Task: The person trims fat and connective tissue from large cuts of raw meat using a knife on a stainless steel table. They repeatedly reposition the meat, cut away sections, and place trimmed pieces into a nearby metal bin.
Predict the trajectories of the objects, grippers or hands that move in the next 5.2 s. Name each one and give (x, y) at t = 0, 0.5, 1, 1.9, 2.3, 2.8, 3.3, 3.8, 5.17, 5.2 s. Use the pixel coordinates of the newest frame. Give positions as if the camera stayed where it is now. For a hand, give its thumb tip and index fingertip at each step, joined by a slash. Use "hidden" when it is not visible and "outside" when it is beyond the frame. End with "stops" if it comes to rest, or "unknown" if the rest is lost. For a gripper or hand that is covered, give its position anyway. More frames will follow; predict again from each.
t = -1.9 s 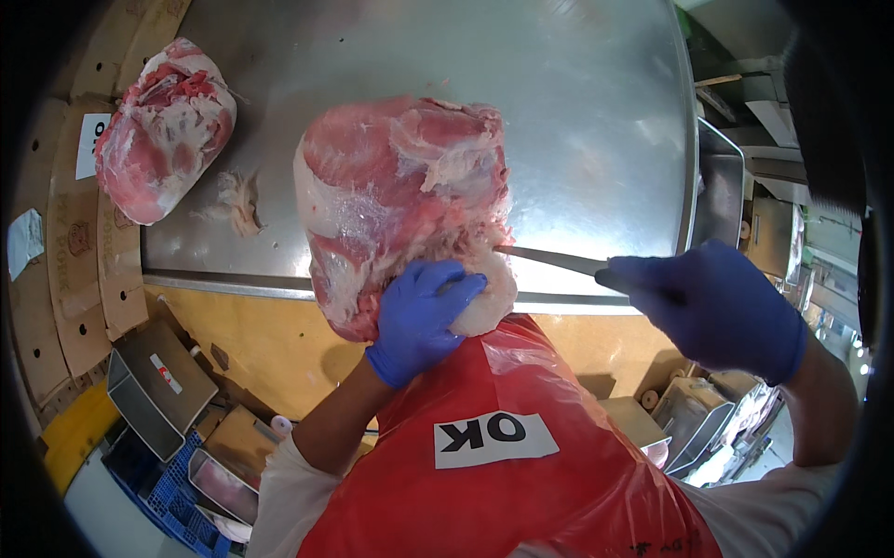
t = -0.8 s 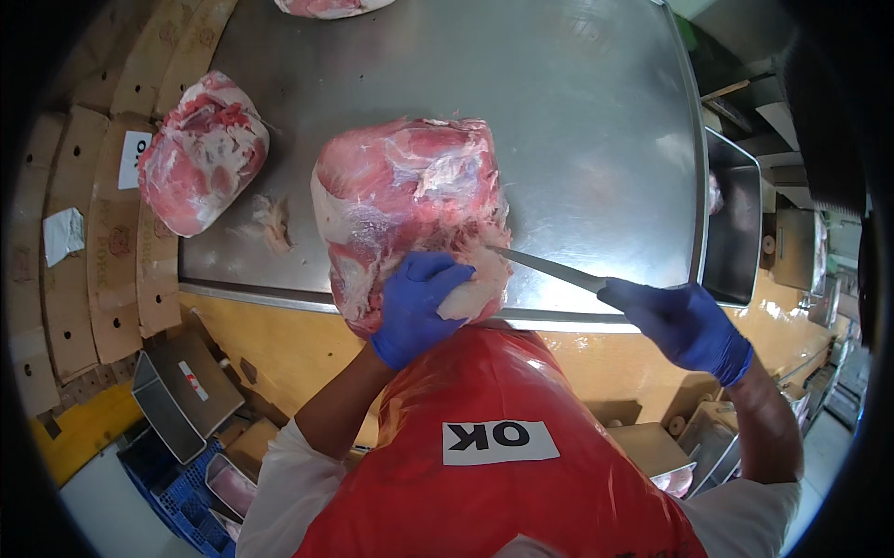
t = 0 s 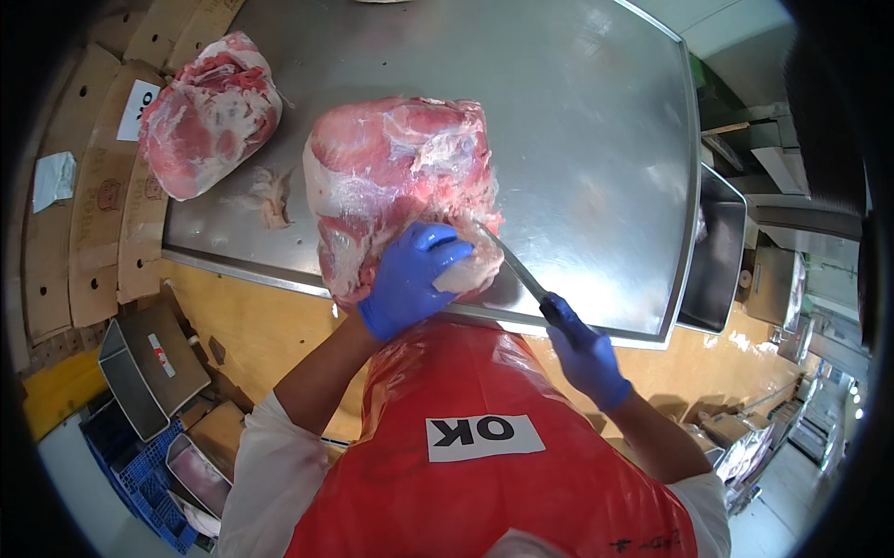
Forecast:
large raw pork leg: (401, 198) (398, 209) (395, 230) (388, 182) (387, 168) (378, 165) (380, 159) (380, 152) stops
black-handled knife: (531, 283) (559, 275) (525, 262) (480, 233) (549, 254) (558, 224) (513, 208) (459, 188) (527, 193) (525, 191)
left hand: (462, 284)/(469, 250) (439, 278)/(428, 233) (364, 227)/(301, 195) (342, 170)/(299, 144) (428, 233)/(385, 192) (437, 242)/(413, 209) (365, 204)/(366, 192) (376, 194)/(376, 196) (373, 183)/(379, 201) (375, 184)/(380, 200)
right hand: (548, 332)/(555, 293) (600, 317)/(596, 277) (592, 299)/(573, 265) (506, 283)/(512, 246) (580, 303)/(583, 282) (611, 277)/(614, 233) (594, 259)/(583, 206) (558, 239)/(544, 186) (602, 243)/(597, 187) (600, 241)/(593, 185)

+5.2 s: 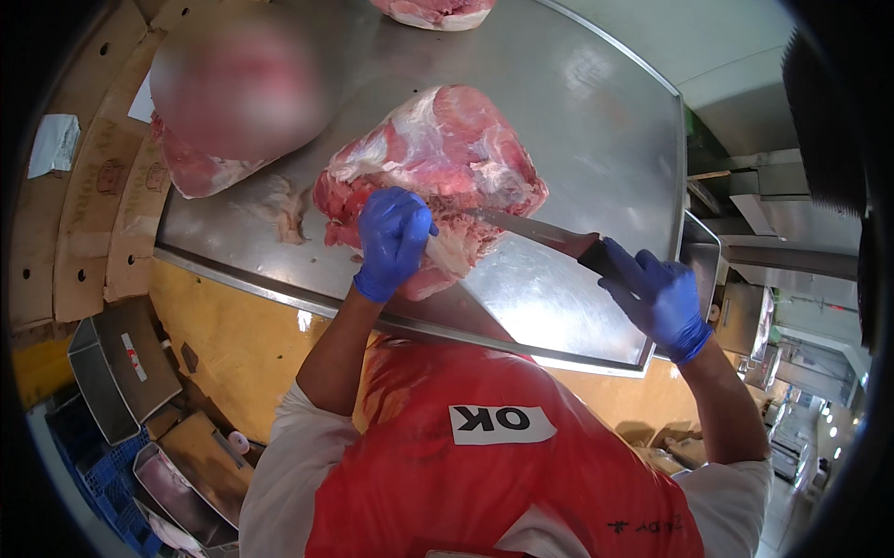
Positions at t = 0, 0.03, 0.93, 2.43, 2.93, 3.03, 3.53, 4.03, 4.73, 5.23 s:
large raw pork leg: (430, 181) (430, 182) (448, 209) (480, 231) (485, 238) (490, 240) (493, 224) (486, 222) (527, 253) (545, 278)
black-handled knife: (562, 241) (561, 240) (547, 271) (554, 275) (554, 275) (554, 275) (554, 275) (559, 286) (582, 320) (592, 384)
left hand: (424, 214)/(423, 230) (425, 215)/(424, 231) (433, 242)/(431, 255) (429, 199)/(431, 210) (444, 217)/(432, 224) (454, 231)/(445, 222) (470, 228)/(448, 227) (430, 225)/(443, 211) (479, 244)/(475, 232) (514, 266)/(494, 261)
right hand: (610, 285)/(612, 240) (610, 283)/(611, 238) (603, 290)/(591, 259) (478, 286)/(477, 275) (490, 332)/(502, 302) (475, 323)/(490, 283) (484, 303)/(486, 289) (542, 300)/(550, 287) (571, 342)/(581, 336) (596, 426)/(608, 409)

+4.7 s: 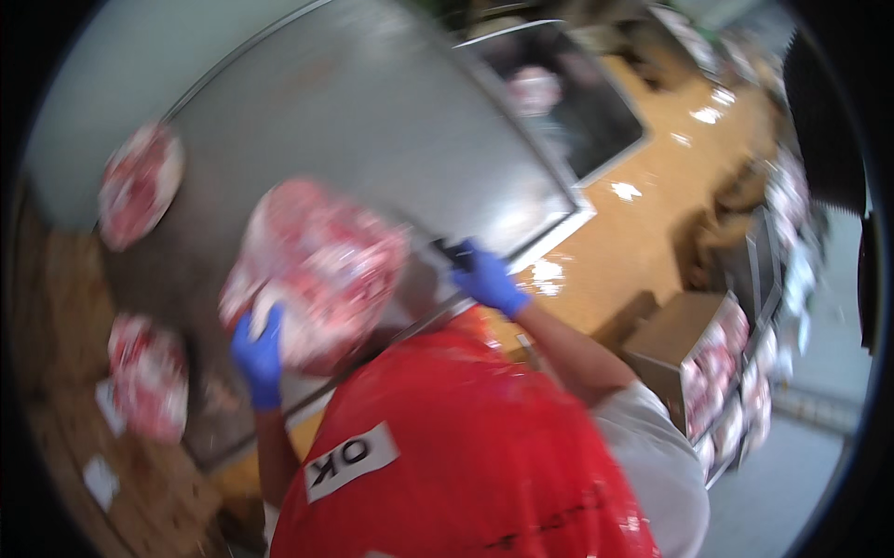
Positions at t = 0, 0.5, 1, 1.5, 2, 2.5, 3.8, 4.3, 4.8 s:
large raw pork leg: (316, 272) (326, 281) (321, 285) (312, 283) (312, 279) (317, 264) (319, 261) (330, 246) (332, 254)
black-handled knife: (437, 246) (458, 310) (444, 325) (411, 307) (415, 284) (432, 273) (421, 241) (443, 260) (445, 260)
left hand: (271, 315)/(264, 310) (287, 310)/(278, 320) (289, 304)/(277, 319) (294, 312)/(285, 328) (288, 316)/(279, 325) (276, 298)/(276, 312) (298, 292)/(292, 307) (277, 278)/(279, 290) (321, 261)/(303, 263)
right hand: (447, 274)/(458, 255) (516, 337)/(512, 309) (507, 341)/(478, 317) (468, 309)/(433, 294) (457, 268)/(421, 266) (488, 274)/(452, 260) (459, 210)/(431, 211) (496, 263)/(468, 240) (492, 258)/(494, 252)

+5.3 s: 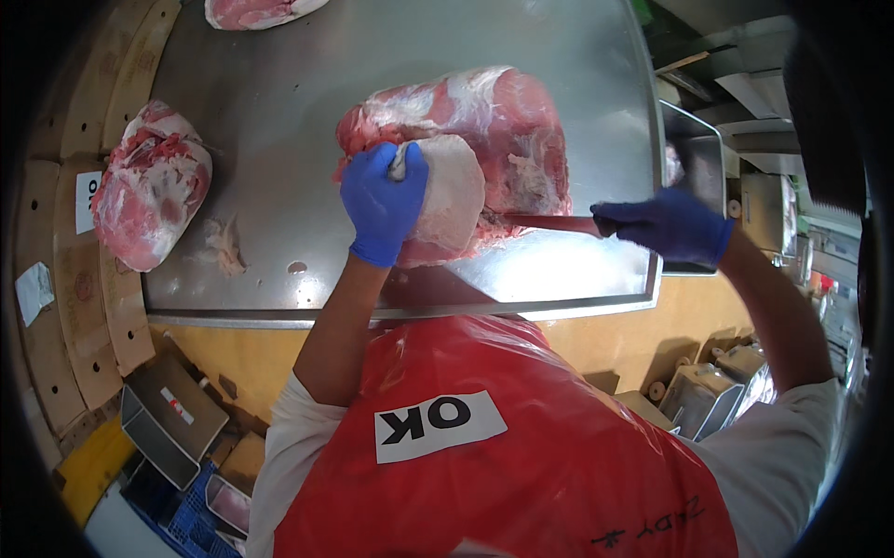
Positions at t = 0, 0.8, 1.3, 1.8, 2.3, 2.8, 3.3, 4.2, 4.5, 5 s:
large raw pork leg: (457, 163) (458, 157) (456, 190) (445, 182) (398, 140) (392, 147) (392, 144) (374, 151) stops
black-handled knife: (576, 225) (549, 287) (569, 308) (568, 290) (458, 245) (534, 252) (448, 234) (533, 215) stops
left hand: (416, 147)/(403, 164) (382, 130)/(373, 147) (431, 227)/(412, 206) (419, 228)/(414, 216) (363, 173)/(353, 161) (357, 184)/(344, 172) (359, 189)/(343, 176) (348, 209)/(332, 190) (352, 219)/(332, 199) (345, 228)/(325, 204)
right hand: (622, 235)/(597, 212) (568, 327)/(570, 301) (590, 344)/(587, 317) (581, 331)/(578, 312) (456, 296)/(474, 263) (553, 291)/(546, 259) (444, 278)/(461, 247) (453, 205)/(444, 167) (439, 214)/(422, 183) (472, 226)/(475, 205)

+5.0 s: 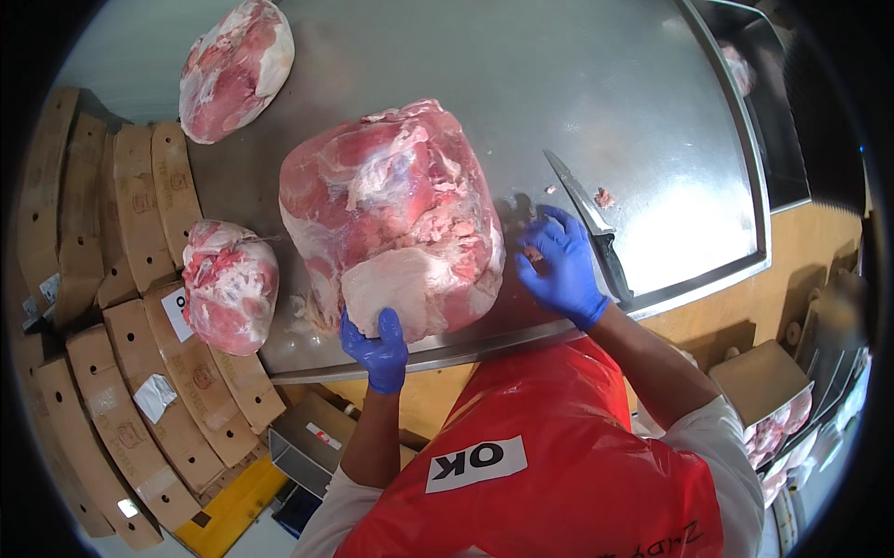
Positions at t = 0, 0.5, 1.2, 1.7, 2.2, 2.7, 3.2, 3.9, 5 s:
large raw pork leg: (393, 220) (390, 219) (406, 226) (408, 229) (409, 228) (422, 246) (430, 244) stops
black-handled knife: (594, 223) (594, 223) (594, 223) (601, 229) (604, 277) (592, 324) (590, 348) (585, 318) (587, 271)
small pink meat trimming: (532, 252) (538, 231) stops
left hand: (384, 309)/(361, 288) (394, 285)/(367, 264) (421, 306)/(400, 284) (425, 315)/(407, 298) (430, 325)/(413, 301) (328, 199)/(314, 176) (355, 171)/(361, 161) (351, 179)/(364, 167) (330, 200)/(340, 189)
right hand: (526, 257)/(521, 235) (456, 240)/(457, 230) (495, 186)/(502, 181) (601, 273)/(619, 248) (630, 324)/(637, 307) (642, 383)/(633, 340) (632, 407)/(631, 370) (624, 376)/(623, 339) (652, 316)/(632, 275)

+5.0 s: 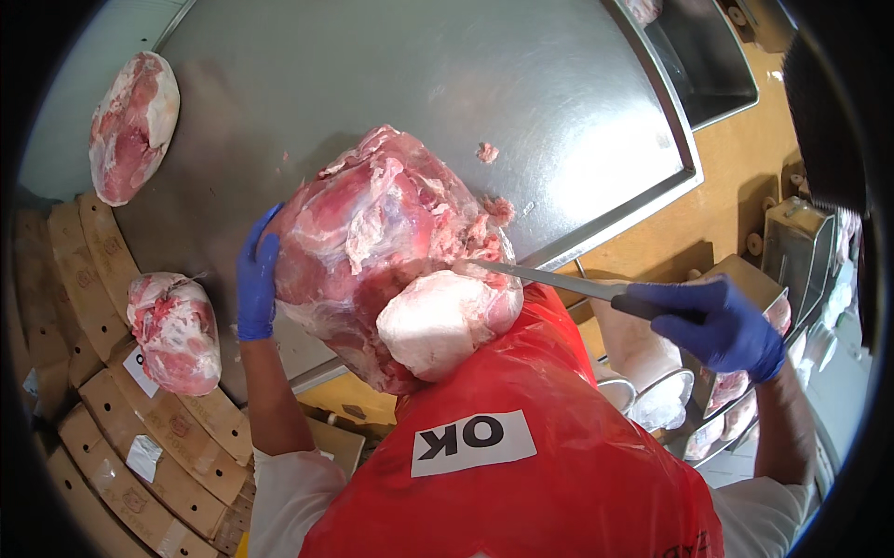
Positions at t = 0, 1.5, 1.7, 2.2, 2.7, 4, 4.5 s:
large raw pork leg: (395, 258) (393, 259) (396, 257) (399, 254) (394, 253) (393, 258) (373, 259)
black-handled knife: (594, 290) (591, 290) (586, 303) (571, 324) (563, 298) (562, 303) (536, 280)
left hand: (272, 231)/(278, 210) (279, 235)/(280, 208) (279, 234)/(280, 209) (285, 234)/(283, 207) (277, 236)/(274, 208) (282, 240)/(279, 214) (255, 259)/(258, 236)
right hand: (657, 328)/(636, 290) (657, 330)/(635, 290) (645, 349)/(628, 305) (613, 389)/(607, 341) (605, 351)/(596, 304) (624, 357)/(612, 302) (572, 325)/(569, 283)

